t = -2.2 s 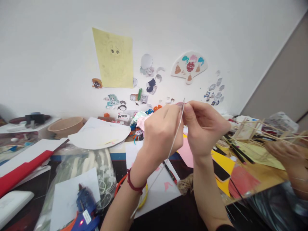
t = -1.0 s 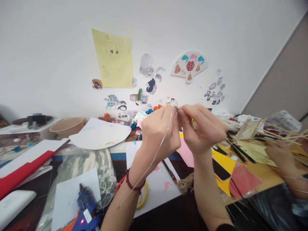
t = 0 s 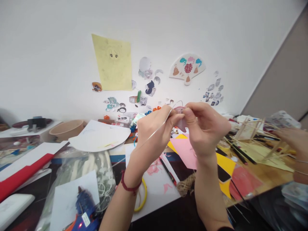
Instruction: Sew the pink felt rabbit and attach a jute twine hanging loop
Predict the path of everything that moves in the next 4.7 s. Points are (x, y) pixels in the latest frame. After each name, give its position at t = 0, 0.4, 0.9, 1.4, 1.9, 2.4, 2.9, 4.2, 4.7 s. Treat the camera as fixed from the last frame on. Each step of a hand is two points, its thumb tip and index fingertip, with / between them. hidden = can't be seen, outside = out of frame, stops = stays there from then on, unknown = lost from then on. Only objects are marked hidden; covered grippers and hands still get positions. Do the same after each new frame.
pink fabric rabbit shape: (181, 121) (180, 122) (174, 126) (178, 121) (180, 119) (178, 120) (179, 118) (177, 117) (179, 113)
thin silver wire: (150, 137) (136, 83) (168, 57) hidden hidden hidden hidden hidden (181, 112)
left hand: (185, 115)/(174, 123) (186, 113)/(176, 123) (176, 108)/(172, 110) (177, 112)/(179, 112) (181, 112)/(177, 122) (177, 110)/(177, 119) (178, 110)/(180, 119) (177, 111)/(180, 116) (184, 117)/(182, 123)
right hand: (184, 110)/(182, 113) (182, 111)/(180, 113) (174, 112)/(173, 114) (182, 109)/(181, 113) (183, 110)/(181, 112) (180, 112)/(180, 113) (181, 112)/(180, 113) (180, 112)/(177, 115) (185, 111)/(181, 112)

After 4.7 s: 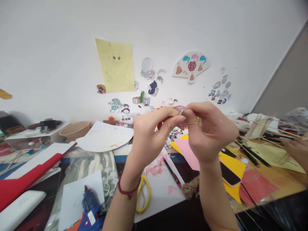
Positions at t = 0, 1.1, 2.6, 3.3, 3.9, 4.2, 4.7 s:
pink fabric rabbit shape: (180, 113) (177, 128) (171, 129) (161, 124) (157, 112) (159, 112) (160, 116)
thin silver wire: (182, 112) hidden hidden hidden hidden hidden (172, 148)
left hand: (185, 117)/(184, 124) (187, 121)/(177, 118) (169, 116)/(165, 117) (164, 115)/(161, 118) (154, 106)/(153, 109) (156, 108)/(157, 110) (159, 109)/(156, 114)
right hand: (186, 110)/(182, 112) (182, 115)/(179, 119) (174, 113)/(172, 117) (166, 114)/(166, 114) (161, 112)/(162, 98) (158, 112)/(158, 104) (163, 110)/(163, 116)

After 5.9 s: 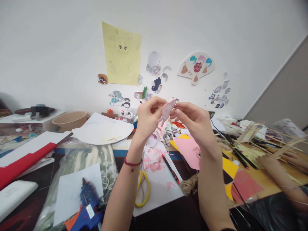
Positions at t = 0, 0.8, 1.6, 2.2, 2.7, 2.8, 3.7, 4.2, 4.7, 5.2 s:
pink fabric rabbit shape: (167, 110) (171, 105) (180, 106) (181, 108) (183, 110) (184, 108) (189, 109) (198, 105) (198, 117) (201, 116)
left hand: (172, 106)/(168, 109) (160, 95)/(158, 102) (181, 107)/(179, 113) (183, 113)/(180, 117) (183, 116)/(179, 121) (185, 114)/(181, 118) (198, 125)/(195, 131) (201, 118)/(202, 118) (198, 113)/(198, 120) (194, 114)/(195, 124)
right hand: (174, 112)/(172, 106) (177, 110)/(182, 111) (183, 110)/(180, 111) (184, 112)/(183, 113) (187, 111)/(184, 116) (188, 110)/(186, 115) (204, 110)/(199, 117) (206, 110)/(204, 112) stops

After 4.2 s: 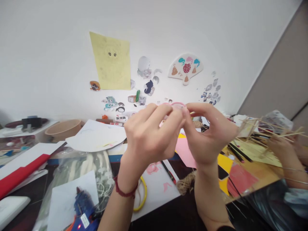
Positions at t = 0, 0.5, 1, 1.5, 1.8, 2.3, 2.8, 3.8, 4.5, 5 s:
pink fabric rabbit shape: (177, 107) (177, 118) (178, 117) (176, 116) (173, 112) (176, 113) (174, 113) (169, 112) stops
left hand: (180, 118)/(180, 118) (175, 114)/(176, 120) (170, 115)/(172, 125) (169, 119)/(174, 122) (174, 117)/(173, 120) (173, 116)/(177, 124) (169, 116)/(172, 125) (163, 113)/(166, 124) (161, 120)/(165, 130) (161, 119)/(164, 128)
right hand: (185, 111)/(182, 113) (182, 111)/(181, 114) (185, 111)/(184, 114) (182, 111)/(181, 113) (178, 112)/(176, 114) (181, 110)/(179, 114) (178, 111)/(176, 114) (172, 112)/(170, 115) (174, 113)/(172, 115) (174, 112)/(173, 114)

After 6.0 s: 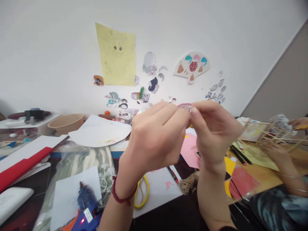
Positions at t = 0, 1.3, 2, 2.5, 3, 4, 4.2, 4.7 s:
pink fabric rabbit shape: (186, 108) (180, 103) (175, 105) (177, 105) (168, 119) (164, 128) (156, 143) (140, 183)
thin silver wire: hidden (190, 110) (154, 55) (122, 74) (140, 93) (153, 92) (138, 109) (104, 147)
left hand: (180, 118)/(183, 132) (185, 116)/(191, 128) (102, 80)/(112, 103) (101, 82)/(101, 99) (133, 92)/(135, 96) (170, 100)/(168, 106) (161, 108)/(159, 116) (131, 160)/(131, 163)
right hand: (189, 111)/(188, 112) (192, 109)/(189, 112) (189, 103)/(186, 108) (188, 103)/(186, 104) (176, 110)/(175, 115) (168, 119)/(167, 121) (163, 132)/(161, 135) (145, 169)/(144, 171)

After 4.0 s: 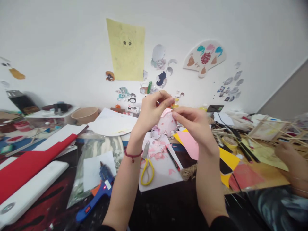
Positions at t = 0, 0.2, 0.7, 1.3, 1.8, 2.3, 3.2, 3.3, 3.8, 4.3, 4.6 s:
pink fabric rabbit shape: (167, 123) (160, 135) (146, 166) (165, 171) stops
thin silver wire: (159, 91) (146, 106) (118, 136) hidden hidden hidden (149, 150) (148, 149) (150, 145) (153, 136) (153, 135)
pink ear-shaped loop: hidden hidden hidden (156, 153) (156, 153) (159, 152) (164, 149) stops
left hand: (174, 98)/(172, 104) (165, 106)/(163, 112) (139, 147)/(139, 150) (139, 167)/(140, 168) (141, 170)/(142, 171) (142, 166)/(141, 166) (159, 161)/(159, 161) (159, 161)/(159, 160) (156, 162)/(158, 160) (161, 162)/(161, 163) (158, 162)/(161, 166)
right hand: (172, 115)/(171, 117) (166, 126)/(165, 129) (150, 155)/(150, 157) (160, 157)/(159, 157) (163, 153)/(162, 153) (164, 150)/(163, 151) (164, 155)/(165, 156) (164, 155)/(165, 156) (164, 156)/(164, 157) stops

